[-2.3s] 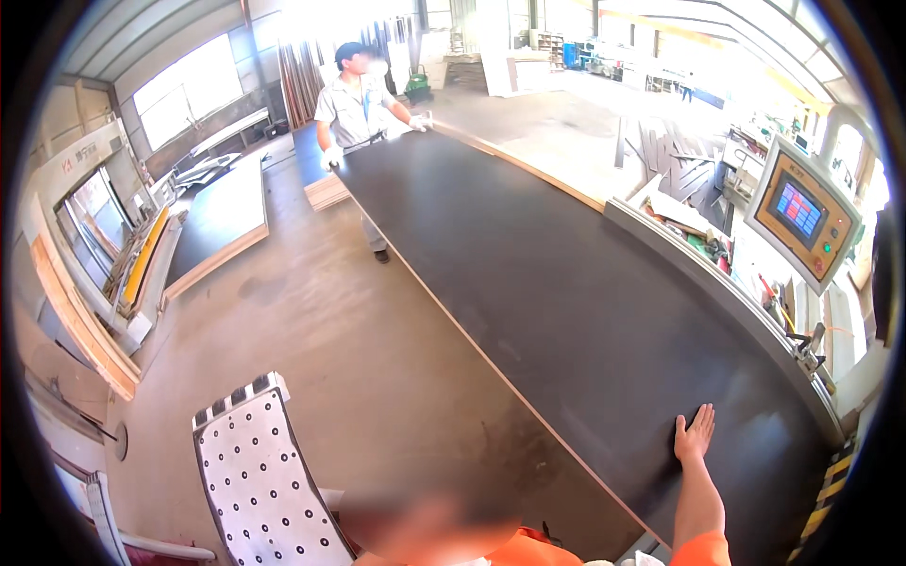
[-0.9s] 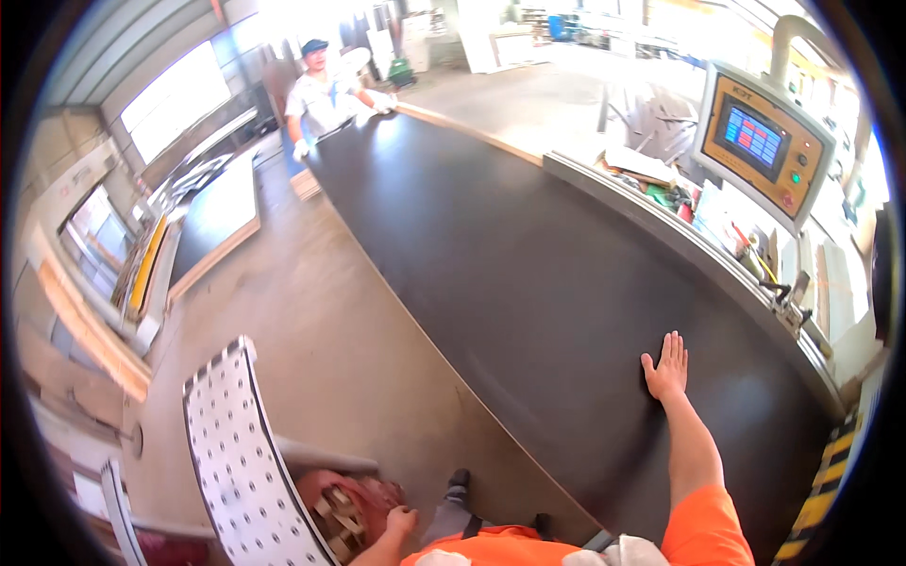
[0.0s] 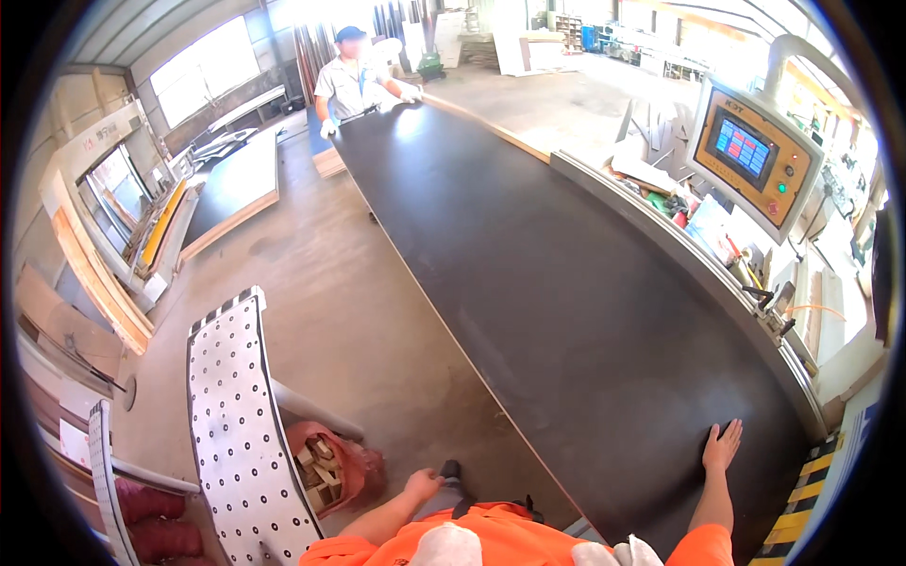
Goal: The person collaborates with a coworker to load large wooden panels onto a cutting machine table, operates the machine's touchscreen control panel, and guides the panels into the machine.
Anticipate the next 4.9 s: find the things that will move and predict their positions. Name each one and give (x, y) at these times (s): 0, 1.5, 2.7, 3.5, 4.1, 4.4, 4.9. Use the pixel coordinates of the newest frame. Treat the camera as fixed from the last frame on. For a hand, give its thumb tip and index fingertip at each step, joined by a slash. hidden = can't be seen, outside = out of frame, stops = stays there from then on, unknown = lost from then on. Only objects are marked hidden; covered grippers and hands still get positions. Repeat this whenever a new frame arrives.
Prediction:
long narrow black wooden panel: (545, 276) (591, 304) (542, 304) (422, 226) (307, 189) (290, 181) (288, 156)
left hand: (444, 478)/(437, 474) (552, 458)/(548, 462) (493, 400)/(501, 399) (436, 362)/(444, 368) (288, 274)/(293, 280) (267, 255)/(271, 262) (263, 229)/(269, 239)

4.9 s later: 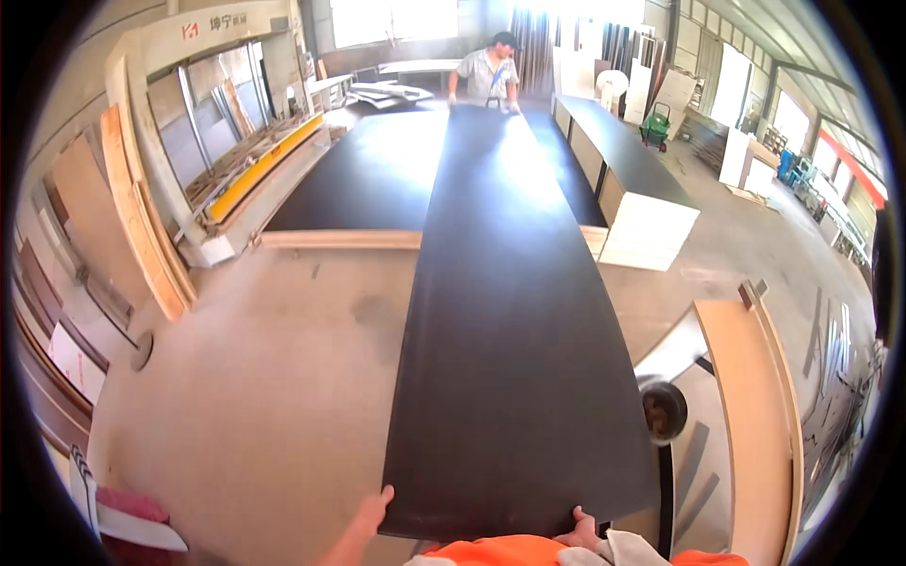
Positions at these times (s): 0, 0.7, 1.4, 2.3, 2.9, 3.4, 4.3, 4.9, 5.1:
long narrow black wooden panel: (507, 290) (511, 173) (531, 174) (557, 197) (557, 197) (556, 182) (549, 161) stops
left hand: (393, 486)/(397, 496) (431, 277)/(425, 298) (474, 218)/(471, 233) (509, 218)/(495, 217) (523, 223)/(512, 224) (522, 225)/(514, 228) (413, 237)/(408, 247) (321, 298)/(320, 304) (262, 284)/(261, 289)
right hand: (577, 505)/(551, 518) (559, 315)/(547, 322) (562, 248)/(554, 250) (587, 232)/(586, 240) (603, 241)/(602, 249) (599, 247)/(600, 254) (492, 225)/(500, 230) (354, 214)/(359, 219) (343, 237)/(348, 242)

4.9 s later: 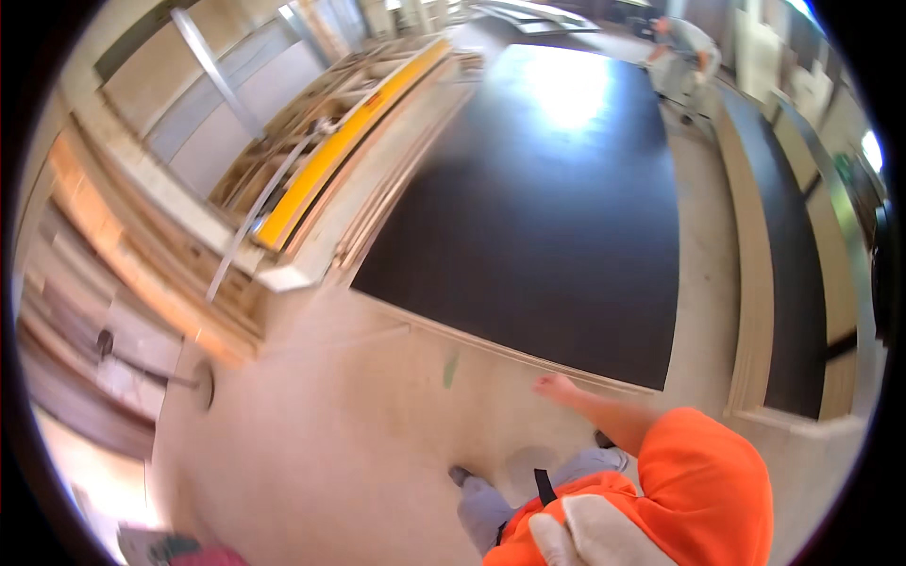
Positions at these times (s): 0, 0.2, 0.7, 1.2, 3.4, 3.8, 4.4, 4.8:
wide black wooden panel: (545, 198) (545, 198) (545, 198) (435, 285) (260, 526) (213, 478) (188, 549) (163, 532)
left hand: (467, 564)/outside (357, 496)/(356, 501) (331, 357)/(327, 360) (356, 299)/(355, 306) unknown
right hand: (537, 395)/(542, 395) (507, 435)/(514, 436) (455, 406)/(452, 412) (486, 371)/(482, 374) (211, 527)/(216, 523) (189, 544)/(195, 538) (164, 532)/(172, 531) (147, 514)/(152, 514)

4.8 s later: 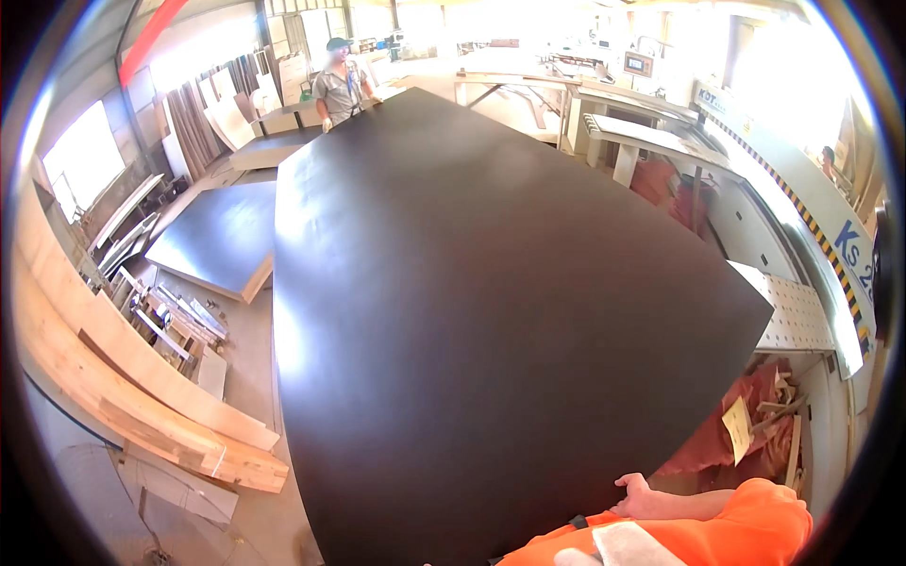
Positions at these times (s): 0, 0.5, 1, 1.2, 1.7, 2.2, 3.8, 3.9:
wide black wooden panel: (474, 290) (560, 345) (717, 384) (728, 393) (738, 375) (739, 354) (708, 195) (709, 196)
left hand: (434, 525)/(443, 518) outside outside outside outside (583, 549)/(575, 551) (572, 230)/(562, 229) (577, 229)/(567, 228)
right hand: (616, 485)/(611, 488) (664, 540)/(654, 541) (752, 517)/(747, 518) (763, 509)/(755, 511) (786, 468)/(781, 470) (712, 533)/(730, 511) (704, 281)/(722, 274) (705, 283)/(723, 275)

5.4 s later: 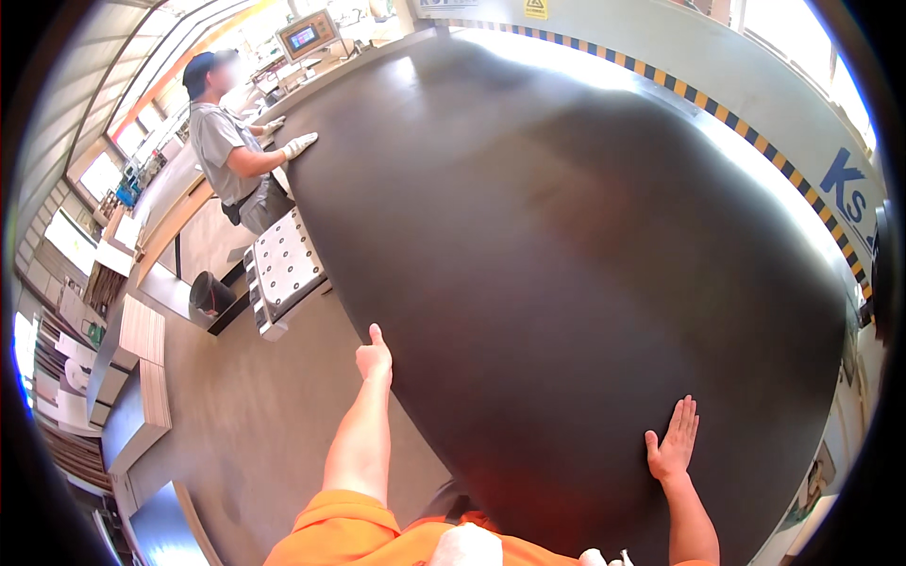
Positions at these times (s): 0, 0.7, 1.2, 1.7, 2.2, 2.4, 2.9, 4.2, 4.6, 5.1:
wide black wooden panel: (566, 248) (570, 243) (561, 236) (549, 223) (543, 219) (522, 216) (463, 200) hidden (528, 230) (467, 230)
left hand: (373, 324)/(378, 352) (369, 324)/(375, 351) (372, 323)/(378, 351) (373, 323)/(380, 350) (378, 325)/(379, 344) (370, 336)/(357, 336) unknown
right hand: (652, 435)/(685, 401) (651, 436)/(684, 402) (653, 435)/(685, 399) (656, 436)/(687, 401) (656, 430)/(687, 397) (661, 426)/(689, 394) (663, 408)/(687, 382) unknown

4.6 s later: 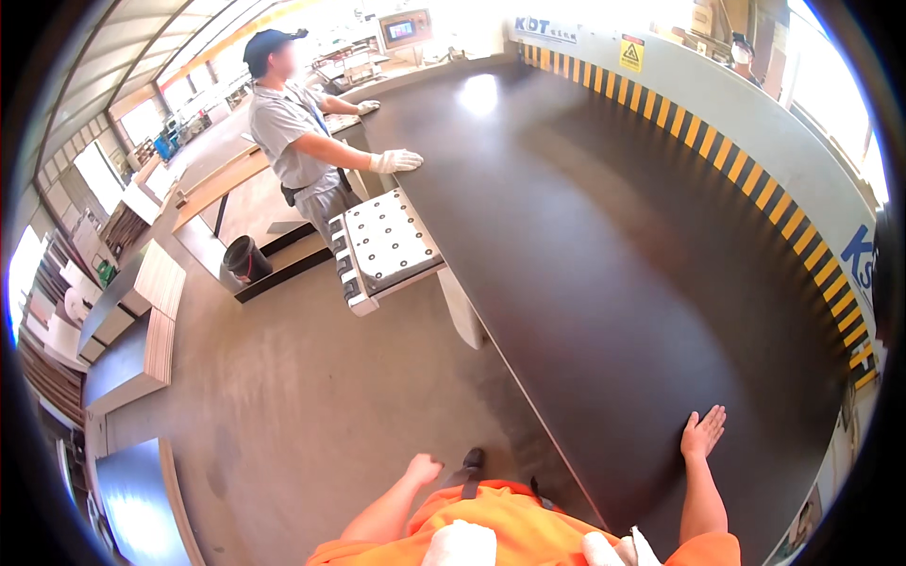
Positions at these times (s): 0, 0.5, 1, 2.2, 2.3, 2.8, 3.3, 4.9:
wide black wooden panel: (623, 255) (590, 243) (619, 247) (618, 243) (618, 240) (616, 241) (624, 250) (623, 271)
left hand: (442, 469)/(435, 469) (511, 339)/(507, 316) (538, 330)/(531, 299) unknown
right hand: (695, 416)/(719, 406) (651, 432)/(680, 416) unknown

